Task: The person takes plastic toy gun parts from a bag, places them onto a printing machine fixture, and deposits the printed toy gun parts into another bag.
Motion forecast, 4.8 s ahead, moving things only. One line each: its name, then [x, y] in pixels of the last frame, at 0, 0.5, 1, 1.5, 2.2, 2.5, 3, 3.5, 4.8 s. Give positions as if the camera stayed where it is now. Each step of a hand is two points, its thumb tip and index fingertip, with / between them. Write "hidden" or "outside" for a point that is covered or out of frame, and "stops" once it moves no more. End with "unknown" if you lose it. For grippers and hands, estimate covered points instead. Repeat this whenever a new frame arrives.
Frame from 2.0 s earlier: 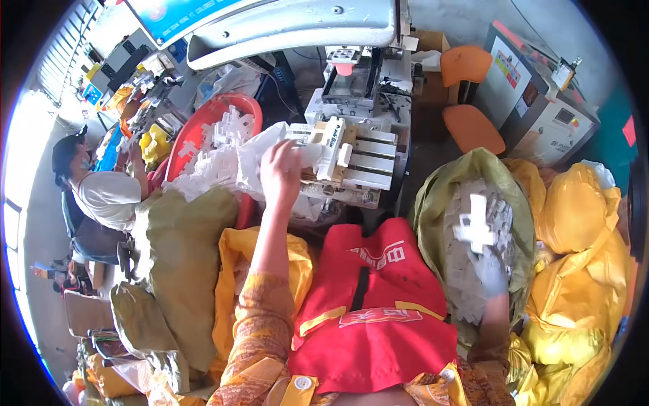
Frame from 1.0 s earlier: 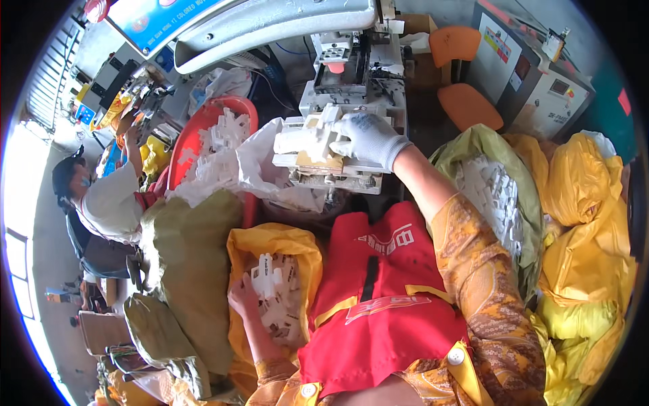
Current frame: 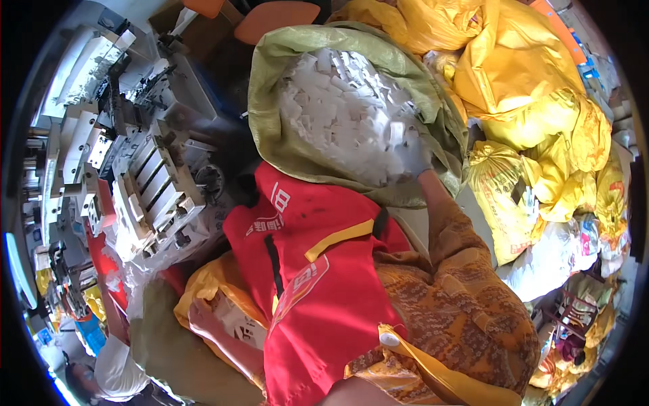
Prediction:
white plastic toy gun part: hidden hidden hidden [179, 130] [127, 220] [127, 220] [127, 220] [127, 220] hidden
white plastic toy gun part: hidden hidden hidden hidden hidden hidden hidden [345, 164] [130, 215]
left hand: [195, 299]/[199, 304] [196, 302]/[201, 310] [185, 288]/[184, 288] [102, 234]/[108, 240] [200, 338]/[204, 340] [193, 291]/[195, 295] [199, 281]/[202, 285] [195, 278]/[198, 281] [197, 325]/[201, 328]
right hand: [398, 151]/[404, 129] [369, 184]/[369, 167] [377, 152]/[376, 135] [221, 137]/[206, 113] [219, 224]/[195, 219] [363, 155]/[365, 145] [370, 163]/[370, 143] [357, 173]/[357, 165] [170, 229]/[148, 226]

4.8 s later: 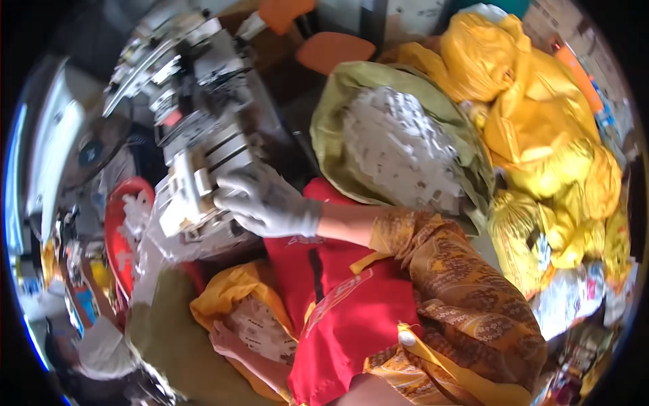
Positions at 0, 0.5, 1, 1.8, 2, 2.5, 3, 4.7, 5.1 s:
white plastic toy gun part: [188, 190] [188, 190] [188, 190] [188, 190] [195, 192] [167, 248] hidden hidden hidden
white plastic toy gun part: hidden [406, 151] [404, 151] [400, 150] [355, 129] [176, 181] [186, 202] stops
left hand: [216, 322]/[218, 326] [235, 276]/[235, 280] [240, 277]/[240, 281] [183, 233]/[167, 227] [168, 197]/[172, 203] [159, 276]/[163, 277] [223, 313]/[225, 314] [262, 273]/[262, 277] [236, 261]/[234, 262]
right hand: [239, 213]/[222, 203] [411, 162]/[415, 151] [409, 200]/[407, 186] [410, 165]/[407, 152] [382, 150]/[373, 133] [220, 176]/[200, 161] [239, 222]/[219, 211] [421, 175]/[423, 168] [429, 184]/[428, 174]

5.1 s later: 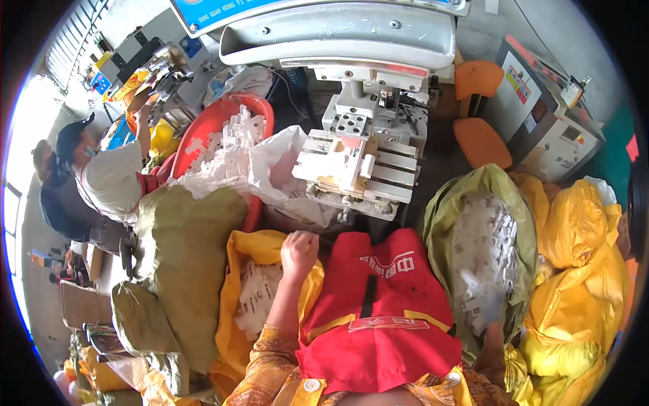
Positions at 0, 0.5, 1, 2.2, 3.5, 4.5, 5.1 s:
white plastic toy gun part: [346, 164] [342, 153] [257, 284] hidden hidden hidden hidden
white plastic toy gun part: [473, 287] [443, 165] [335, 160] [287, 153] [344, 159] hidden hidden
white plastic toy gun part: hidden hidden hidden [473, 235] [472, 196] [346, 157] [346, 157]
left hand: [314, 236]/[312, 235] [310, 137]/[304, 151] [230, 274]/[228, 281] [289, 252]/[286, 255] [318, 146]/[314, 152] [271, 249]/[265, 253] [300, 254]/[295, 258]
right hand: [478, 293]/[483, 285] [454, 202]/[452, 177] [359, 179]/[351, 160] [485, 252]/[484, 246] [477, 231]/[477, 211] [455, 267]/[464, 255] [470, 295]/[476, 289]

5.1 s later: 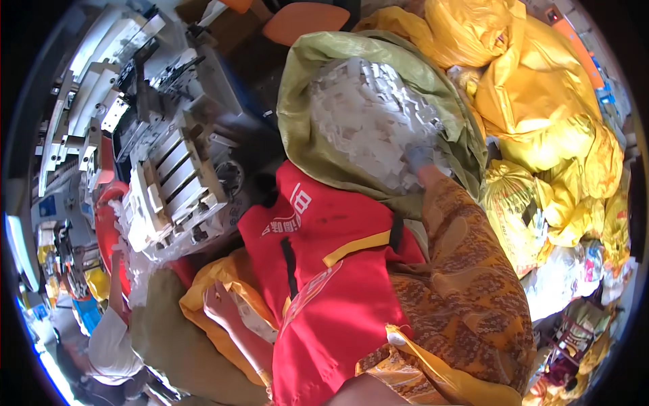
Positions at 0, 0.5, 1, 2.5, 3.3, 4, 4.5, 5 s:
white plastic toy gun part: hidden [435, 162] [362, 181] [145, 212] [145, 212] [145, 212] [145, 212] [129, 210]
white plastic toy gun part: hidden hidden hidden hidden hidden hidden [397, 127] [181, 135]
left hand: [216, 281]/[219, 286] [213, 290]/[217, 294] [193, 274]/[195, 276] [217, 349]/[220, 350] [224, 297]/[226, 301] [224, 290]/[227, 295] [207, 287]/[210, 291] [116, 223]/[125, 231]
right hand: [406, 159]/[408, 149] [428, 143]/[427, 140] [383, 181]/[378, 170] [208, 145]/[197, 134] [400, 170]/[395, 156] [407, 183]/[403, 165] [415, 137]/[411, 128] [238, 134]/[223, 113]

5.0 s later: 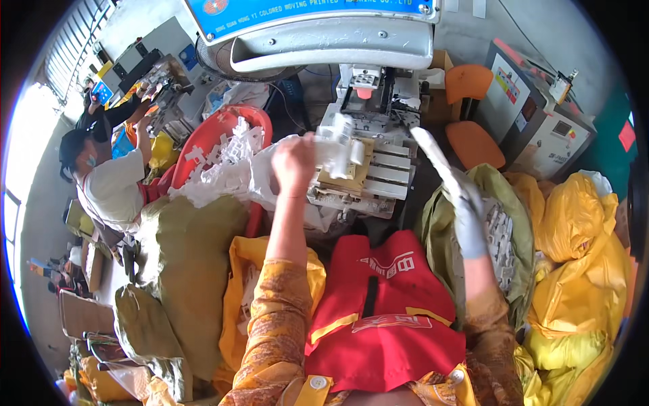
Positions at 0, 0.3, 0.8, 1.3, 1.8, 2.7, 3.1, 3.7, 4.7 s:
white plastic toy gun part: [338, 147] [262, 201] hidden hidden hidden hidden hidden hidden hidden
white plastic toy gun part: [436, 160] [345, 154] [348, 160] stops
white plastic toy gun part: hidden hidden hidden hidden hidden [489, 264] hidden hidden [452, 280]
left hand: [306, 138]/[302, 150] [233, 212]/[237, 223] [246, 273]/[245, 284] [283, 255]/[278, 261] [288, 253]/[283, 260] [287, 250]/[282, 256] [280, 255]/[274, 261] [293, 253]/[288, 257] [307, 234]/[302, 241]
right hand: [457, 194]/[453, 174] [370, 171]/[356, 154] [445, 207]/[449, 189] [448, 265]/[457, 264] [480, 281]/[487, 268] [477, 287]/[489, 277] [480, 289]/[489, 281] [475, 285]/[482, 281] [445, 290]/[454, 284]

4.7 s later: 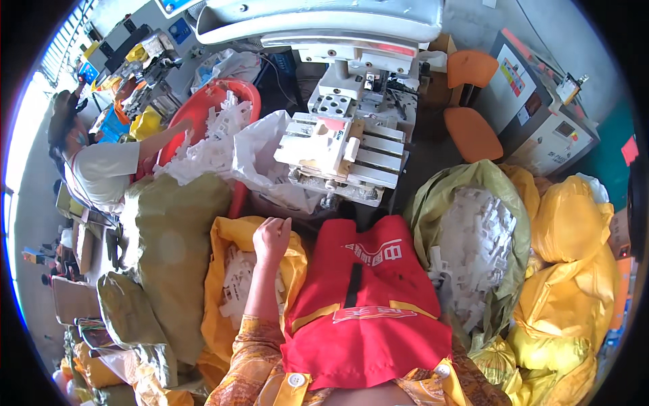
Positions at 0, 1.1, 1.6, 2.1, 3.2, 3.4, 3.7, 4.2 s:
white plastic toy gun part: [331, 145] [281, 138] hidden hidden hidden hidden hidden hidden
white plastic toy gun part: [438, 269] [392, 129] [323, 142] [329, 146] [329, 146] [329, 146] [329, 146] [332, 142]
white plastic toy gun part: hidden hidden hidden hidden hidden hidden [476, 251] [405, 141]
left hand: [286, 221]/[280, 229] [253, 138]/[251, 146] [203, 266]/[202, 268] [242, 241]/[238, 246] [260, 232]/[256, 237] [270, 219]/[267, 220] [278, 159]/[274, 150] [301, 123]/[294, 141]
right hand: [430, 279]/[440, 273] [418, 169]/[416, 147] [347, 172]/[344, 151] [473, 239]/[482, 228] [462, 287]/[464, 273] [465, 282]/[468, 273] [479, 270]/[479, 259] [427, 184]/[426, 159]

